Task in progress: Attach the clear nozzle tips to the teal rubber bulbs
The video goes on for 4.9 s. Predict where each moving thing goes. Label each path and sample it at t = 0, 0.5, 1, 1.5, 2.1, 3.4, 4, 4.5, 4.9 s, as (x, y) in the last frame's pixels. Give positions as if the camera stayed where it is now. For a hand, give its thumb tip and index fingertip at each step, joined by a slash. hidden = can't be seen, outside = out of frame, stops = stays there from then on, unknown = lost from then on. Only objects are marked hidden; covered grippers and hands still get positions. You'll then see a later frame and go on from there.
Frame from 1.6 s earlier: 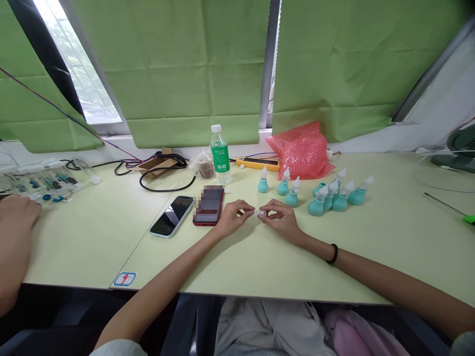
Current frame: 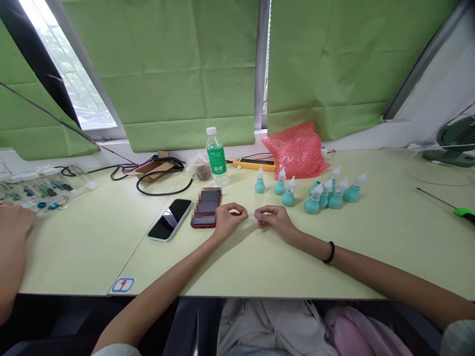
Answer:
teal rubber bulb: hidden hidden hidden hidden hidden hidden (308, 167) (254, 219) (251, 218)
clear plastic nozzle collar: (253, 217) (254, 215) (255, 215) (257, 213) (253, 219) (245, 212) (243, 209) (234, 200) (237, 199)
translucent white nozzle tip: hidden hidden hidden hidden hidden (312, 172) (311, 162) (252, 214) (257, 191)
left hand: (246, 213)/(247, 214) (251, 215)/(251, 209) (252, 216)/(256, 213) (252, 218)/(258, 210) (254, 218)/(256, 215) (256, 214)/(251, 215) (252, 212)/(249, 211) (235, 195)/(243, 202) (240, 199)/(246, 200)
right hand: (257, 215)/(255, 213) (259, 213)/(256, 212) (259, 213)/(257, 212) (261, 211)/(259, 209) (247, 195)/(243, 193) (314, 176)/(313, 172) (308, 165)/(310, 165) (255, 217)/(251, 216) (257, 199)/(256, 199)

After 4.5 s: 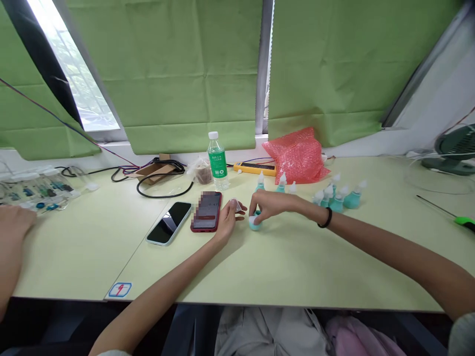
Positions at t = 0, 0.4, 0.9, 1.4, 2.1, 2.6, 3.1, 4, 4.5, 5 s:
teal rubber bulb: (255, 224) (252, 223) (252, 223) (252, 220) (241, 219) (240, 219) (241, 221) (246, 223) (242, 221) (242, 222)
clear plastic nozzle collar: (235, 205) (238, 204) (244, 204) (254, 202) (253, 214) (251, 214) (252, 218) stops
translucent white nozzle tip: (252, 220) (258, 196) (266, 221) (266, 221) hidden hidden hidden hidden (263, 214) (260, 219)
left hand: (235, 200)/(244, 207) (241, 204)/(247, 205) (248, 210)/(243, 203) (256, 222)/(252, 207) (248, 222)/(243, 225) (252, 225)/(244, 226) (248, 225)/(243, 228) (253, 225)/(250, 220) (251, 223)/(250, 221) (256, 226)/(255, 227)
right hand: (256, 222)/(251, 221) (258, 204)/(257, 204) (256, 211)/(252, 202) (257, 207)/(254, 205) (257, 218)/(253, 213) (256, 218)/(251, 212) (255, 222)/(261, 225) (255, 223)/(257, 226) (266, 221)/(263, 217) (266, 222)/(258, 221)

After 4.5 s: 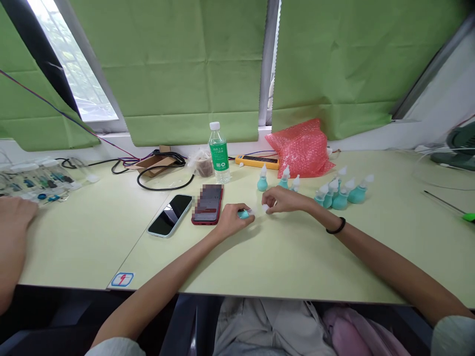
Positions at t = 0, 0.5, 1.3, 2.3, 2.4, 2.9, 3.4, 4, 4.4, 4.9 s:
teal rubber bulb: (243, 215) (244, 215) (247, 224) (245, 189) stops
clear plastic nozzle collar: (252, 212) (254, 213) (256, 220) (245, 180) stops
translucent white nozzle tip: (265, 208) (262, 212) (263, 216) (244, 174) stops
teal rubber bulb: hidden hidden hidden hidden (291, 198) (291, 198) (291, 198) (296, 198) (266, 218) (252, 220)
teal rubber bulb: (318, 207) (318, 207) (318, 207) (318, 207) (318, 207) (318, 207) (318, 207) (319, 207) (286, 220) (262, 236)
clear plastic nozzle collar: hidden hidden hidden hidden hidden hidden hidden hidden (271, 207) (256, 208)
translucent white nozzle tip: (296, 181) (296, 181) (296, 181) hidden hidden hidden (299, 183) (306, 182) (278, 198) (260, 201)
left hand: (253, 216)/(252, 214) (259, 219)/(257, 220) (260, 224)/(261, 219) (253, 214)/(259, 205) (254, 214)/(259, 207) (256, 217)/(261, 211) (255, 216)/(261, 211) (256, 217)/(261, 212) (270, 230)/(263, 196) (268, 225)/(269, 225)
right hand: (269, 214)/(265, 210) (269, 216)/(261, 214) (271, 224)/(260, 218) (250, 175)/(254, 167) (263, 175)/(263, 165) (290, 187)/(294, 178) (294, 182)/(298, 180) (298, 179)/(301, 183) (267, 196)/(275, 200) (249, 192)/(262, 197)

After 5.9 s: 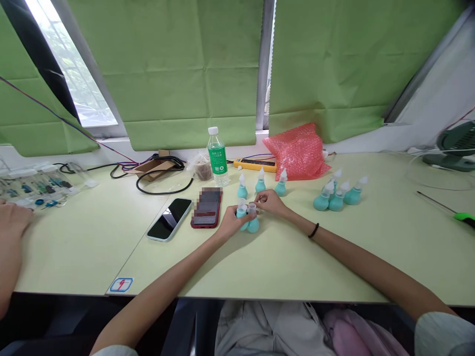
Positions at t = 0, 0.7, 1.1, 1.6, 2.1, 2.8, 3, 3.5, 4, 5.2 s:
teal rubber bulb: (253, 224) (274, 214) (277, 218) (272, 224) (272, 228) (274, 229) (275, 229) (273, 229) (290, 201) (291, 201)
clear plastic nozzle collar: (252, 209) (264, 201) (265, 206) (260, 213) (260, 215) (261, 217) (261, 217) (258, 229) (257, 215) (266, 219)
clear plastic nozzle collar: (243, 208) (244, 207) (258, 220) hidden hidden hidden hidden hidden hidden hidden
left hand: (257, 213)/(257, 210) (254, 212)/(248, 207) (255, 224)/(256, 216) (258, 218)/(259, 216) (256, 219)/(260, 218) (253, 221)/(256, 219) (254, 218)/(256, 218) (258, 216)/(249, 232) (255, 206)/(256, 223) (264, 221)/(266, 218)
right hand: (250, 204)/(256, 207) (271, 211)/(267, 206) (270, 211)/(269, 214) (265, 219)/(271, 222) (265, 219)/(269, 223) (264, 220)/(271, 224) (265, 219)/(270, 224) (264, 240)/(267, 235) (283, 203)/(280, 200) (270, 216)/(261, 217)

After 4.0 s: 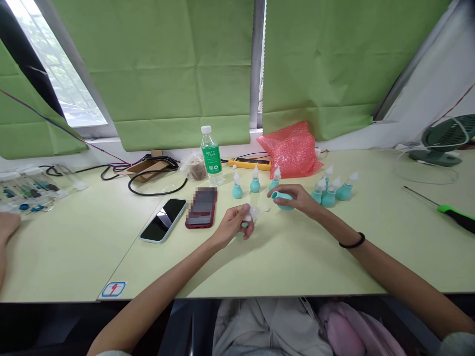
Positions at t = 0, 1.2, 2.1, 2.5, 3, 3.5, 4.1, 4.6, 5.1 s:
teal rubber bulb: (242, 229) (242, 229) (242, 229) (242, 229) (242, 229) (242, 229) (244, 230) (257, 237) (262, 232)
clear plastic nozzle collar: (251, 215) (260, 218) (264, 223) (265, 224) (271, 233) (264, 212) (261, 216) stops
left hand: (248, 206)/(250, 222) (258, 220)/(260, 217) (257, 219)/(262, 218) (259, 223)/(262, 224) (256, 214)/(257, 220) (241, 213)/(242, 215) (255, 224)/(252, 224) (259, 224)/(263, 218) (261, 227)/(260, 217)
right hand: (276, 201)/(273, 198) (264, 215)/(255, 216) (261, 215)/(261, 225) (262, 217)/(265, 226) (271, 230)/(268, 233) (263, 214)/(261, 209) (262, 215)/(262, 214) (264, 220)/(262, 215) (263, 221)/(259, 216)

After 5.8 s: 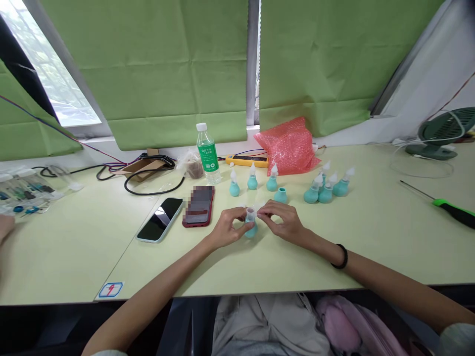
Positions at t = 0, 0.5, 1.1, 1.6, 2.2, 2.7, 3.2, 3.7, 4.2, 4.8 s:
teal rubber bulb: (250, 228) (237, 218) (241, 226) (248, 244) (242, 213) stops
teal rubber bulb: (272, 185) (272, 185) (272, 185) (272, 185) (272, 185) (272, 185) (271, 185) (265, 190) (265, 241) (265, 234)
clear plastic nozzle collar: (250, 215) (236, 201) (256, 214) (262, 239) (268, 209) (270, 210) (272, 211) (272, 211) (272, 211) hidden
translucent white nozzle tip: (275, 170) (275, 170) (275, 170) (275, 170) (275, 170) (275, 170) (274, 169) (268, 170) (244, 222) (236, 207)
left hand: (254, 224)/(253, 221) (242, 210)/(241, 204) (257, 221)/(255, 226) (266, 253)/(258, 253) (249, 212)/(250, 206) (248, 213)/(248, 205) (248, 214)/(249, 202) (240, 206)/(239, 197) (248, 209)/(237, 227) (232, 214)/(237, 201)
right hand: (261, 216)/(257, 217) (264, 214)/(261, 215) (262, 209)/(264, 219) (256, 227)/(272, 239) (268, 207)/(283, 209) (266, 205)/(275, 205) (268, 177)/(278, 155) (263, 182)/(262, 174) (249, 236)/(252, 237) (255, 223)/(253, 229)

